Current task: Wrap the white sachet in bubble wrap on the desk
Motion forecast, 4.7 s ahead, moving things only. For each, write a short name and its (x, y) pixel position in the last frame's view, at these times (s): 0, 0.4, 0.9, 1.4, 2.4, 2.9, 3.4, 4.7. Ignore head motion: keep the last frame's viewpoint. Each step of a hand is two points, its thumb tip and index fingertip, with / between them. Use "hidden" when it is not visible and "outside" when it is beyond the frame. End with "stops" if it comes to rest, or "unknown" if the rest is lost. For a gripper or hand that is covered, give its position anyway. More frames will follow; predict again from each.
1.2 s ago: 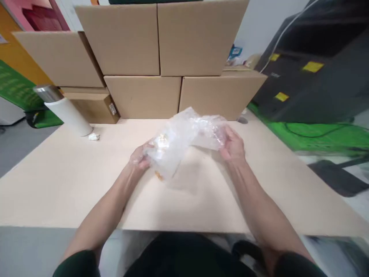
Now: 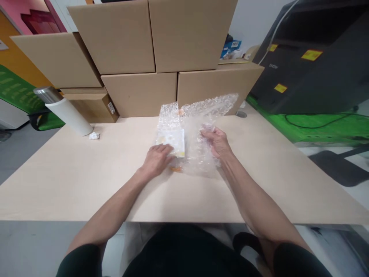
white sachet with yellow circles: (172, 143) (175, 149) (180, 149) (181, 149) (145, 151) (142, 149) (172, 144) (206, 143)
clear bubble wrap sheet: (193, 138) (183, 144) (190, 147) (189, 148) (177, 147) (182, 151) (190, 145) (208, 140)
left hand: (171, 155)/(173, 150) (130, 154)/(115, 143) (164, 155)/(162, 161) (171, 157)/(163, 163) (129, 157)/(127, 160) (131, 152)/(127, 154) (181, 147)/(179, 149) (215, 154)/(215, 145)
right hand: (201, 132)/(204, 126) (215, 139)/(221, 135) (219, 142)/(227, 139) (219, 143)/(223, 139) (199, 140)/(199, 131) (143, 156)/(146, 160) (181, 148)/(178, 149) (224, 145)/(219, 141)

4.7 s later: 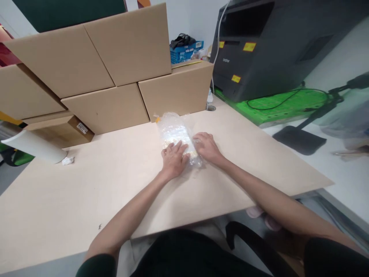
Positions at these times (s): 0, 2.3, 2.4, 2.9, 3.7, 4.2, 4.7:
white sachet with yellow circles: (179, 145) (154, 164) (160, 157) (158, 154) (156, 153) (160, 156) (160, 156)
clear bubble wrap sheet: (179, 142) (155, 170) (159, 162) (160, 159) stops
right hand: (194, 143)/(190, 141) (157, 146)/(158, 142) (162, 143)/(162, 139) (159, 139)/(163, 139) (154, 157)/(153, 140) (165, 174)/(158, 146) (166, 170)/(159, 146)

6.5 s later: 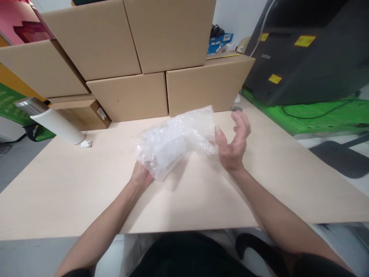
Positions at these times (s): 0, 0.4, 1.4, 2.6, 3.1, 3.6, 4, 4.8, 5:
white sachet with yellow circles: (166, 154) (175, 155) (188, 155) (186, 153) (187, 152) (163, 155) (148, 156) (156, 154) (170, 152)
clear bubble wrap sheet: (176, 141) (187, 146) (195, 153) (195, 150) (196, 149) (196, 151) (188, 153) (184, 151) (187, 148)
left hand: (158, 154)/(156, 152) (174, 166)/(170, 154) (171, 167)/(180, 159) (128, 173)/(112, 159) (177, 164)/(168, 168) unknown
right hand: (214, 133)/(229, 115) (202, 153)/(187, 151) (182, 165)/(180, 156) (229, 133)/(240, 139) (226, 139)/(235, 145) (232, 139)/(235, 142) (177, 155)/(175, 152) (155, 157)/(155, 166) (173, 159)/(174, 161)

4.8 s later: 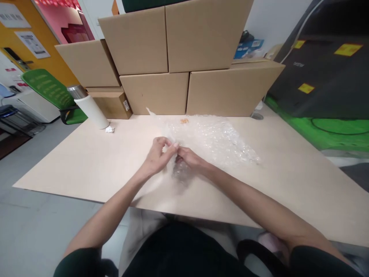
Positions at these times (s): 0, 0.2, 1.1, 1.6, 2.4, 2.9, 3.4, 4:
white sachet with yellow circles: (171, 144) (184, 145) (183, 141) (208, 144) (211, 154) (200, 151) (194, 148) (192, 150)
clear bubble wrap sheet: (199, 144) (201, 142) (202, 146) (210, 142) (212, 149) (204, 156) (198, 153) (195, 155)
left hand: (175, 144)/(172, 147) (192, 147)/(190, 150) (179, 140)/(177, 133) (224, 158)/(225, 145) (215, 149)/(218, 138) (178, 132)/(194, 139) (185, 144)/(180, 131) (186, 165)/(183, 135)
right hand: (171, 146)/(169, 155) (187, 151)/(186, 154) (188, 141)/(179, 144) (228, 149)/(230, 138) (208, 139)/(209, 138) (207, 132)/(206, 133) (200, 138)/(199, 131) (201, 164)/(201, 133)

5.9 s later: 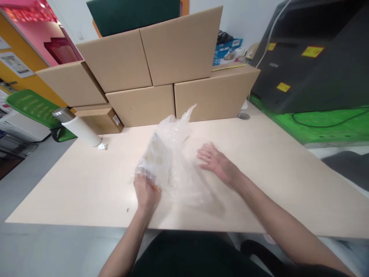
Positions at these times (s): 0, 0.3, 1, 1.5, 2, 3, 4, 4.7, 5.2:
white sachet with yellow circles: (155, 160) (155, 166) (165, 170) (166, 170) (139, 173) (131, 178) (161, 168) (195, 156) (194, 154)
clear bubble wrap sheet: (172, 162) (176, 165) (177, 163) (179, 164) (179, 164) (173, 164) (175, 160) (194, 152) (194, 150)
left hand: (146, 168)/(148, 158) (149, 179)/(139, 165) (121, 186)/(106, 180) (153, 178)/(151, 185) (122, 179)/(123, 185) (120, 179)/(118, 175) (146, 172)/(139, 164) (207, 173)/(208, 165) (205, 176)/(208, 169)
right hand: (208, 147)/(202, 143) (193, 166)/(197, 150) (204, 158)/(206, 149) (204, 158)/(207, 152) (206, 159)/(209, 152) (135, 178)/(136, 179) (161, 162)/(166, 171) (209, 161)/(204, 160) (190, 146)/(194, 145)

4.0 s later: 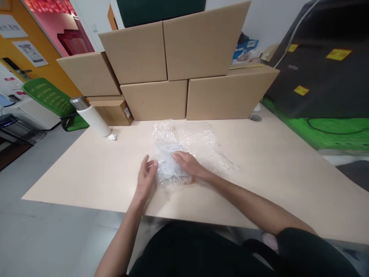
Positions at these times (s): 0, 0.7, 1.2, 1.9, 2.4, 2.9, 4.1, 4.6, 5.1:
white sachet with yellow circles: (171, 160) (205, 152) (204, 150) (196, 159) (189, 151) (193, 156) stops
clear bubble wrap sheet: (186, 154) (204, 147) (205, 146) (198, 163) (194, 160) (197, 163) (196, 159) (194, 159) (193, 161)
left hand: (157, 162)/(149, 155) (217, 169)/(217, 162) (214, 172)/(217, 166) (179, 148)/(188, 144) (186, 154)/(178, 140) (188, 174)/(181, 143) (189, 170)/(182, 144) stops
right hand: (172, 154)/(175, 164) (220, 158)/(214, 156) (201, 141)/(205, 141) (200, 140)/(201, 141) (191, 156)/(191, 141) (197, 173)/(193, 143) (196, 152)/(196, 137) (204, 149)/(203, 146) (197, 155)/(200, 152)

